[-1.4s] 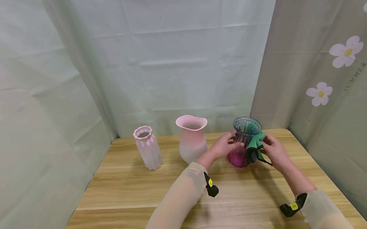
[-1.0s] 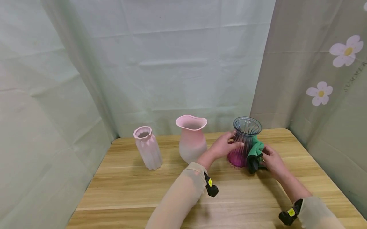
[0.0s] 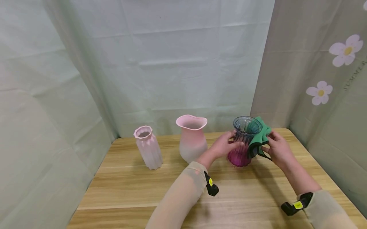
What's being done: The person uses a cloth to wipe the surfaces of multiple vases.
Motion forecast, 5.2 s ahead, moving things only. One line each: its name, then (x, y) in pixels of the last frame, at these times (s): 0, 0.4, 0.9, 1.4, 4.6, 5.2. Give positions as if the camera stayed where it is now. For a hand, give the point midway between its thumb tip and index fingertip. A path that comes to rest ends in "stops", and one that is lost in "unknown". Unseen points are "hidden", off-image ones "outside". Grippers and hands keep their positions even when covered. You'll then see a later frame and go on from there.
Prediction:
green cloth with black trim: (259, 137) (261, 133) (256, 146) (255, 154) hidden (259, 133)
right hand: (256, 132) (258, 129) (252, 138) (251, 147) unknown

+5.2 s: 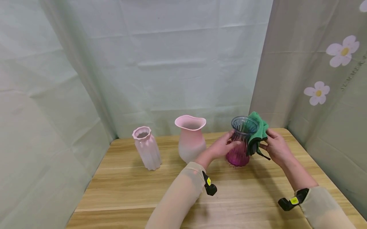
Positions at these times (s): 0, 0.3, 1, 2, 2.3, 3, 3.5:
green cloth with black trim: (258, 133) (254, 144) (253, 153) (261, 130) (261, 130) (253, 149) (253, 152)
right hand: (251, 129) (247, 135) (249, 147) (258, 127) (257, 127) (249, 141) (248, 145)

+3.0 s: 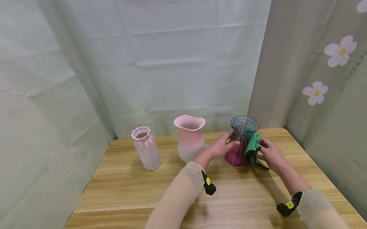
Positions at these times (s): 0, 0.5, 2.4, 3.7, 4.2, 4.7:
green cloth with black trim: (252, 149) (252, 152) hidden hidden (259, 131) (257, 138)

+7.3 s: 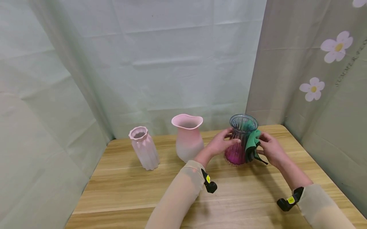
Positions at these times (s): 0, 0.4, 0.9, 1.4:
right hand: (248, 138) (248, 146) (249, 141) unknown

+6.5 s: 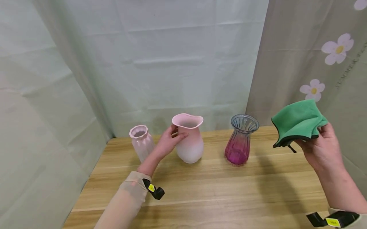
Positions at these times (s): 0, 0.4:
green cloth with black trim: (298, 122) (273, 127)
right hand: (298, 122) (281, 123)

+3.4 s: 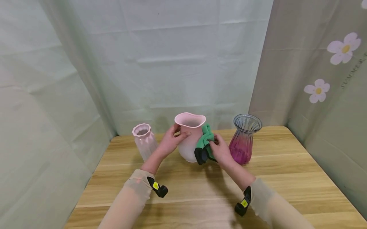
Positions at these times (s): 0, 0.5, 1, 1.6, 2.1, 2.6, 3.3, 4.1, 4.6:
green cloth with black trim: (204, 144) (203, 135) (202, 137) (206, 150) (204, 145) (201, 135) (213, 136) stops
right hand: (202, 137) (200, 127) (199, 131) (204, 146) (203, 140) (199, 128) (212, 131) (214, 133) (214, 134)

